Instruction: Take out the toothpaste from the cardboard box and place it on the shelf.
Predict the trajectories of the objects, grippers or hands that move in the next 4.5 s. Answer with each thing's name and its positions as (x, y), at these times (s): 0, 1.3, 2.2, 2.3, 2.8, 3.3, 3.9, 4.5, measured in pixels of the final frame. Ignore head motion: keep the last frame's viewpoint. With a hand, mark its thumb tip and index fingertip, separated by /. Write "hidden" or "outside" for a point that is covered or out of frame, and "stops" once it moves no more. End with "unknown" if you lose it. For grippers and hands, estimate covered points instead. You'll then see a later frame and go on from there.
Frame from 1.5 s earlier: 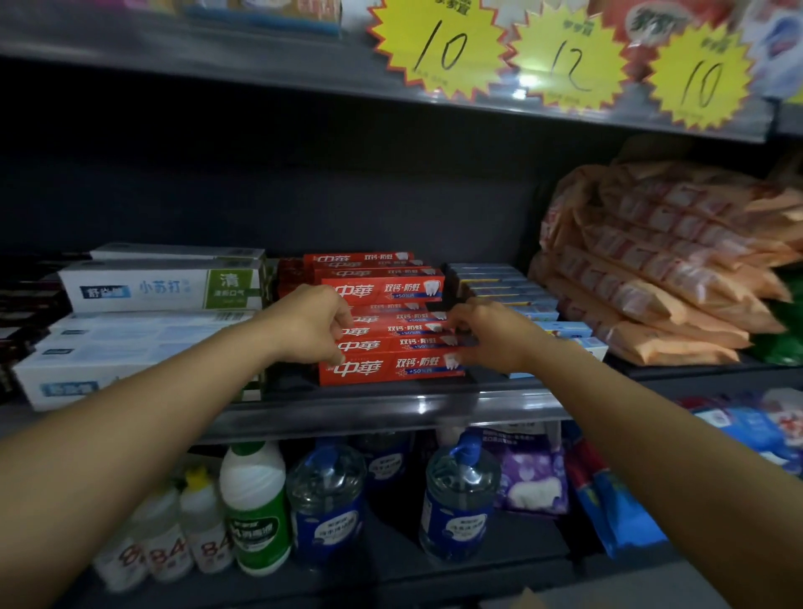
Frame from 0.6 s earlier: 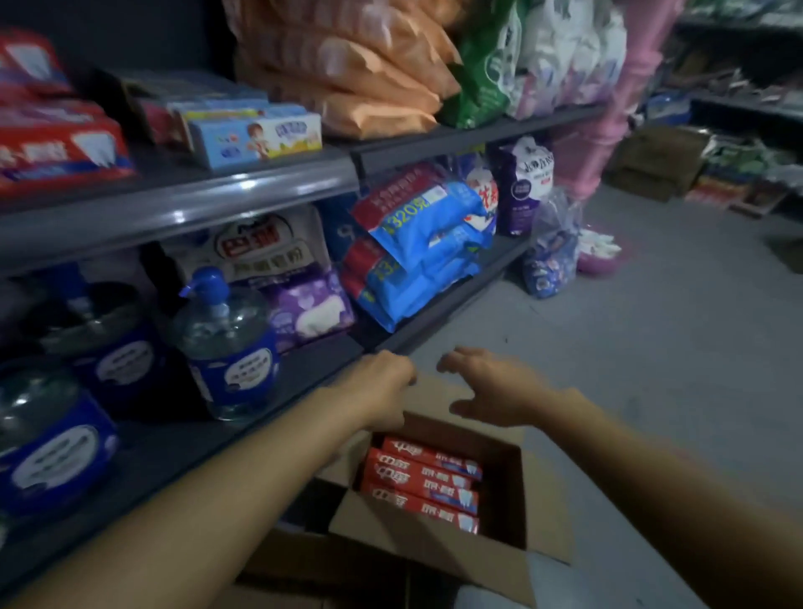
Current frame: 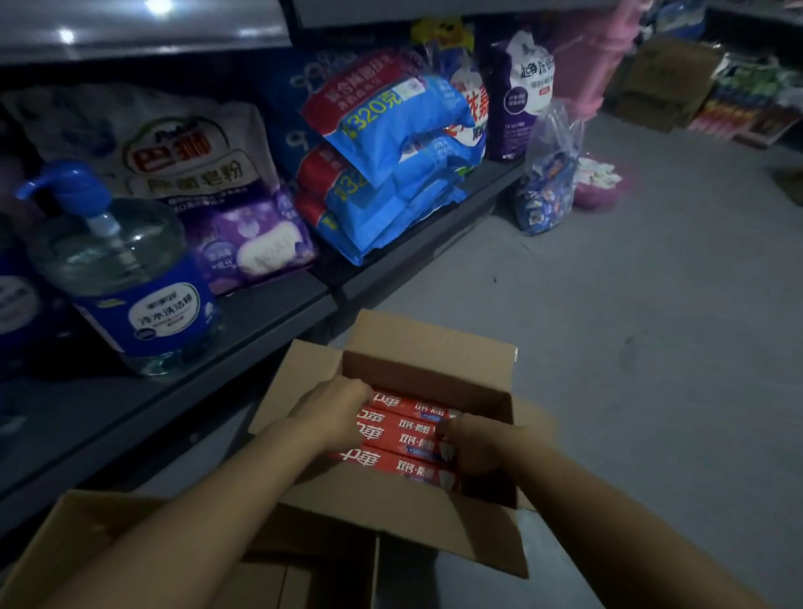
red toothpaste box: (401, 434) (391, 427) (397, 413) (394, 412) (394, 380) (310, 79) hidden hidden
left hand: (368, 441)/(376, 416) (363, 429)/(372, 405) (364, 426)/(371, 403) (362, 422)/(368, 401) (350, 379)/(356, 351) (50, 100)/(108, 16) unknown
right hand: (447, 468)/(446, 449) (423, 442)/(413, 403) (435, 448)/(424, 399) (434, 440)/(427, 399) (439, 398)/(435, 355) (454, 147)/(422, 72) unknown

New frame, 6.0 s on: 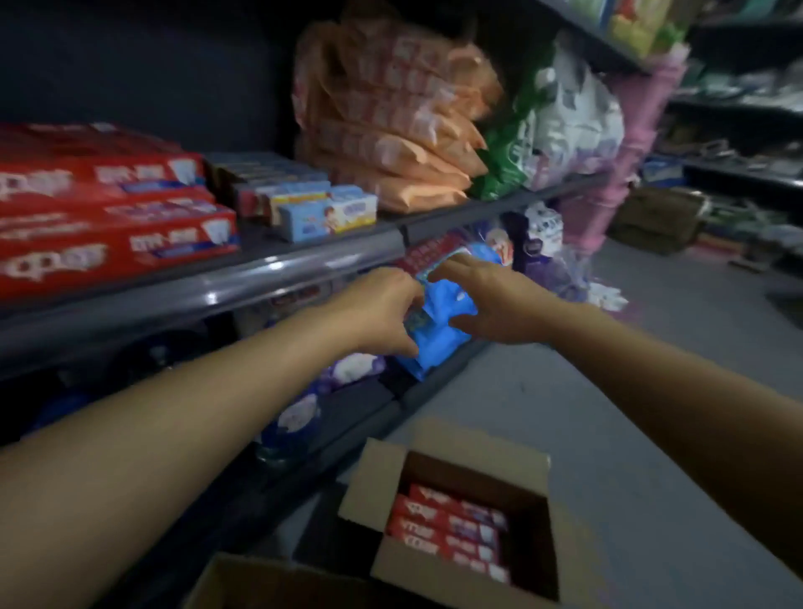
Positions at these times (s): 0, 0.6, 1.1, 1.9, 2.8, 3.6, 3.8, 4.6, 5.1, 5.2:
red toothpaste box: (442, 539) (442, 539) (442, 539) (435, 528) (412, 343) (114, 167) (95, 175) (106, 186) stops
left hand: (418, 349)/(415, 310) (450, 536)/(452, 497) (424, 533)/(429, 506) (423, 519)/(428, 493) (365, 343)/(367, 323) outside outside (71, 158)/(47, 100) (385, 305)/(372, 265) (422, 353)/(410, 318)
right hand: (451, 321)/(433, 279) (473, 540)/(458, 488) (471, 559)/(452, 513) (470, 548)/(452, 507) (452, 357)/(445, 329) (199, 161)/(184, 134) (172, 163)/(154, 135) (191, 165)/(177, 120) (426, 304)/(417, 247) (456, 350)/(447, 294)

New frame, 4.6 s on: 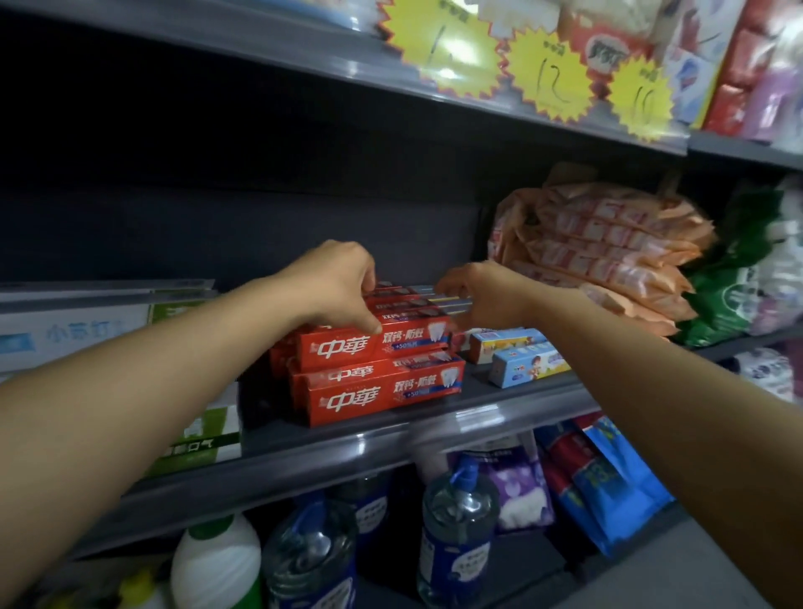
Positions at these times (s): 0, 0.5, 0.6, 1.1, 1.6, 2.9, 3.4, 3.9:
left hand: (386, 330)/(374, 287) (618, 488)/(596, 434) (660, 556)/(637, 501) outside outside outside outside (619, 592)/(632, 568)
right hand: (444, 325)/(434, 288) (661, 492)/(644, 418) (700, 559)/(678, 477) outside outside outside outside outside

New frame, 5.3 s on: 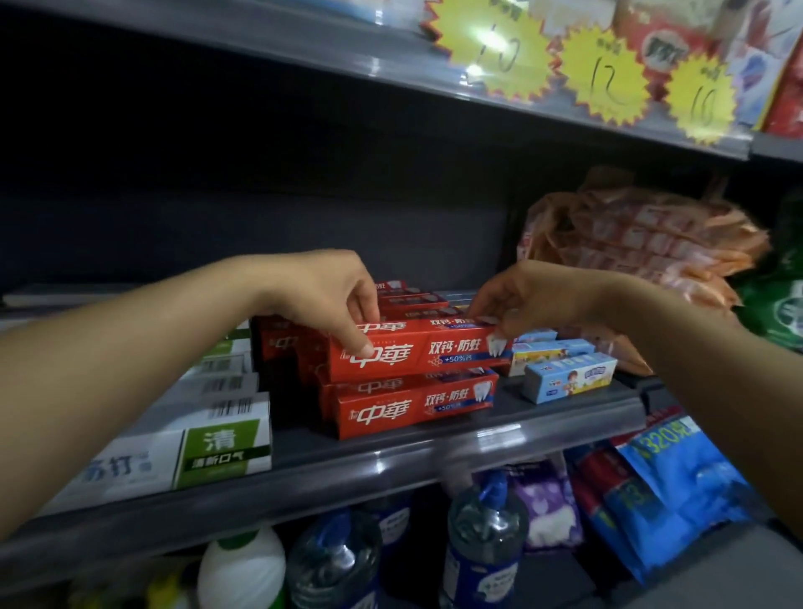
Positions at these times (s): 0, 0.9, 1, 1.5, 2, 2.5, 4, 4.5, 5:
red toothpaste box: (420, 349) (418, 364) (414, 364) (385, 351) (393, 339) stops
red toothpaste box: outside outside outside outside outside outside outside outside (611, 452)
red toothpaste box: (417, 404) (416, 406) (414, 406) (385, 390) (388, 381) stops
left hand: (375, 359)/(379, 328) (380, 418)/(384, 321) (374, 430)/(380, 325) (339, 408)/(350, 320) (404, 398)/(397, 313) (695, 577)/(685, 502) outside outside (491, 443)/(505, 395)
right hand: (490, 341)/(469, 322) (484, 408)/(448, 316) (481, 411)/(447, 314) (439, 383)/(417, 303) (475, 393)/(450, 295) (775, 583)/(733, 472) outside outside (713, 459)/(687, 437)

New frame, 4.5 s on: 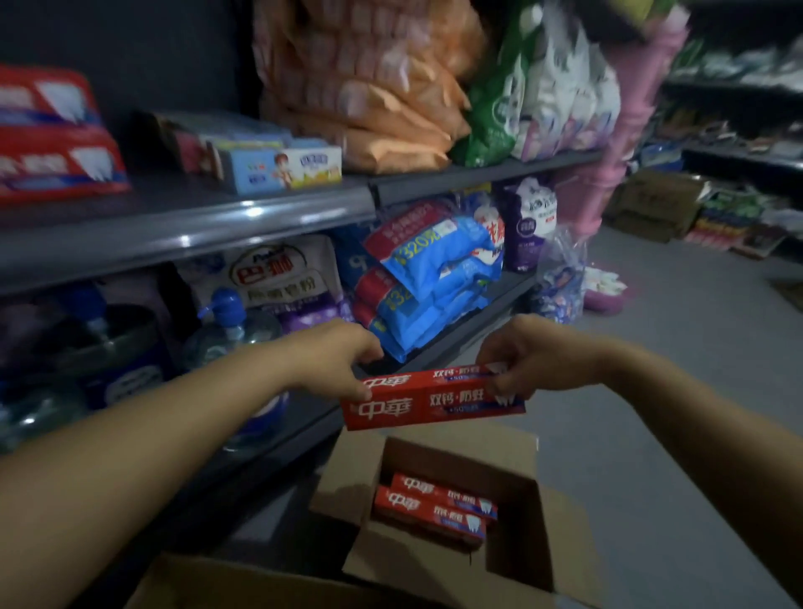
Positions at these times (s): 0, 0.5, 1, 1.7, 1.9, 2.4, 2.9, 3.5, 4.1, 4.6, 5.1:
red toothpaste box: (433, 396) (183, 132) outside outside (14, 188) stops
red toothpaste box: (430, 516) (430, 516) (430, 516) (430, 516) (430, 516) (430, 516) (430, 516) (425, 505) (425, 503) (463, 422) (302, 185)
left hand: (369, 392)/(380, 358) outside/(31, 82) outside outside outside (366, 335)/(362, 319) (425, 481)/(426, 460) (411, 510)/(414, 483) (415, 499)/(416, 471) (382, 422)/(397, 380) (44, 133)/(93, 84)
right hand: (492, 388)/(483, 380) (326, 142)/(310, 131) (83, 122)/(65, 98) (92, 152)/(101, 119) (146, 151)/(140, 117) (432, 340)/(414, 297) (461, 491)/(452, 452) (449, 525)/(446, 478) (450, 514)/(451, 476) (515, 424)/(507, 403) (379, 165)/(354, 142)

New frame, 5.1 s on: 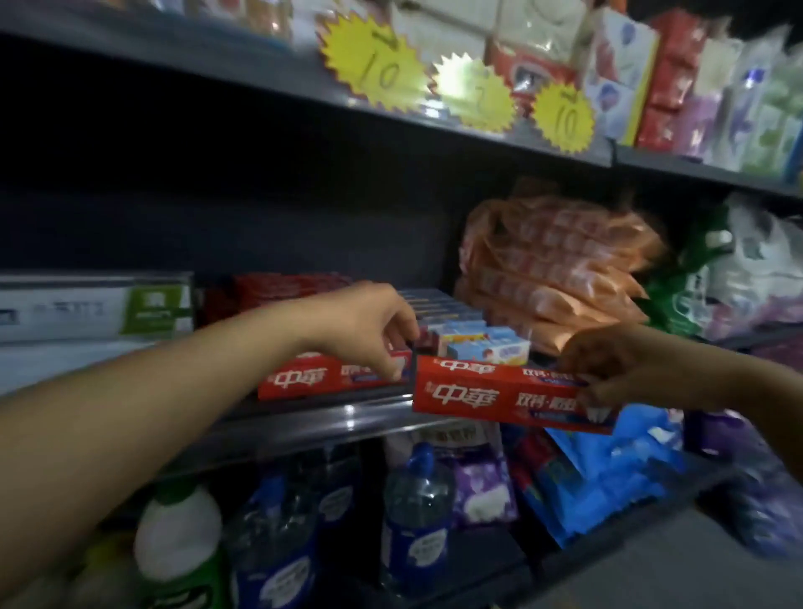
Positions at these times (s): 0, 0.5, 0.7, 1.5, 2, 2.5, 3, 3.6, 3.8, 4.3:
red toothpaste box: (514, 393) (341, 323) (331, 335) stops
red toothpaste box: outside outside outside outside outside outside outside outside outside (530, 430)
left hand: (398, 377)/(417, 341) (259, 323)/(255, 315) (263, 331)/(249, 331) (369, 326)/(359, 309) (559, 514)/(554, 497) outside outside outside outside (475, 438)/(478, 408)
right hand: (591, 404)/(571, 384) (391, 307)/(382, 292) (381, 315)/(369, 300) (403, 317)/(395, 279) (610, 507)/(587, 466) outside outside outside outside (595, 443)/(573, 422)

